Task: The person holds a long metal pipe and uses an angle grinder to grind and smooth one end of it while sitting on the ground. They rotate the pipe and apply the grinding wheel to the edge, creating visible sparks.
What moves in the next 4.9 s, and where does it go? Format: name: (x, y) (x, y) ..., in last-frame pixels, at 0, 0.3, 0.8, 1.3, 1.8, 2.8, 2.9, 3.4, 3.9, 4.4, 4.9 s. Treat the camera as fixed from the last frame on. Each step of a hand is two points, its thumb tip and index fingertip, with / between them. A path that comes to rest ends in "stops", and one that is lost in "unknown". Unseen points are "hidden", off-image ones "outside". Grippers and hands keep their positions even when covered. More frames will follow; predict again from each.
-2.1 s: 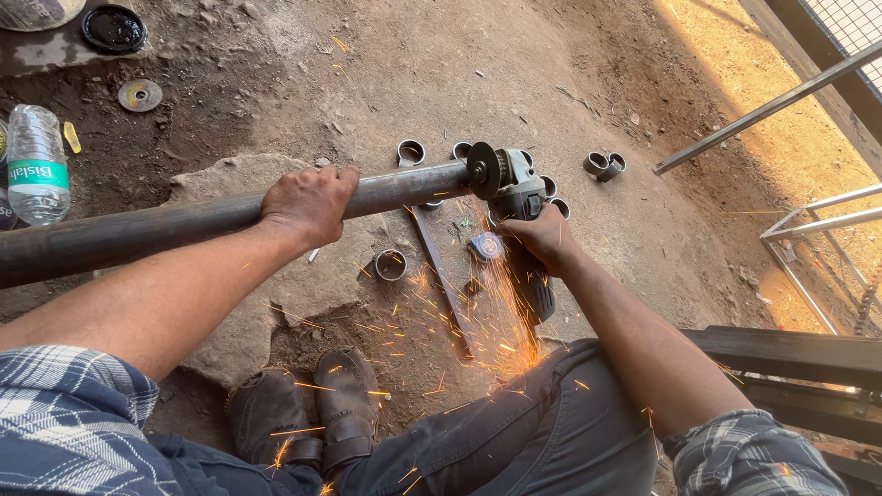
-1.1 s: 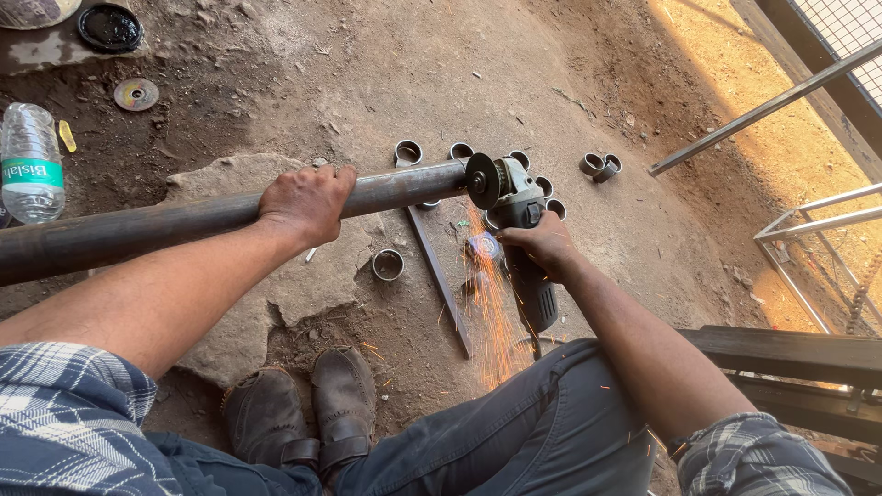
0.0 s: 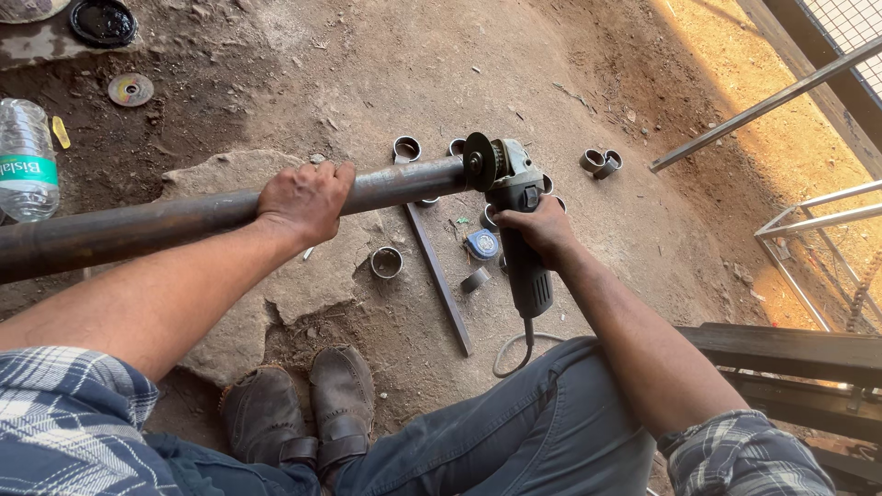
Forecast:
left hand: (320, 197)/(331, 178) (325, 197)/(340, 169) (325, 200)/(338, 168) (324, 199)/(336, 173) (327, 201)/(339, 170) (329, 219)/(339, 187) (326, 218)/(336, 186) (325, 192)/(331, 172) (322, 195)/(332, 172) (321, 207)/(329, 181) (325, 209)/(331, 180)

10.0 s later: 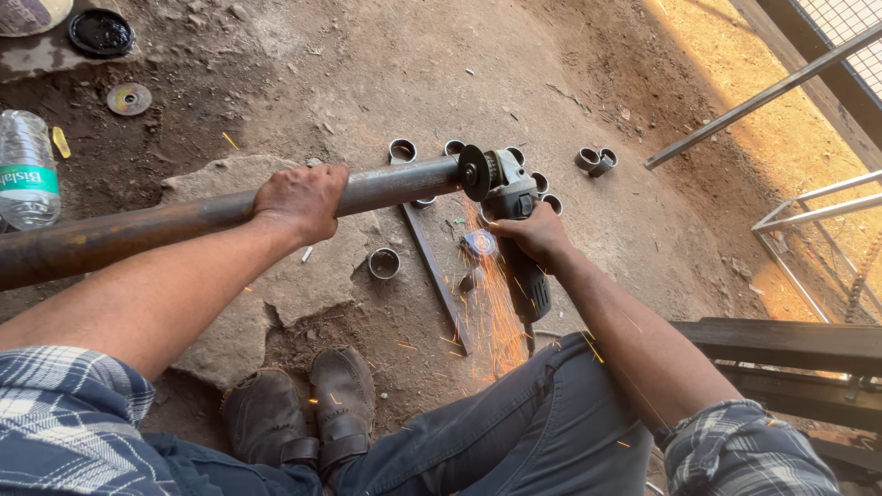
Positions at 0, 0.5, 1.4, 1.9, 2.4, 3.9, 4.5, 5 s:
angle grinder: (517, 233) (518, 227) (519, 223) (519, 223) (518, 229) (516, 247) (517, 251) (527, 233)
left hand: (322, 211)/(329, 187) (320, 214)/(330, 189) (332, 230)/(338, 193) stops
right hand: (495, 231)/(507, 219) (498, 223)/(504, 219) (497, 220)/(510, 212) (495, 220)/(508, 209) (495, 226)/(500, 216) (495, 246)/(506, 236) (496, 248)/(507, 238) (547, 200)/(519, 219)

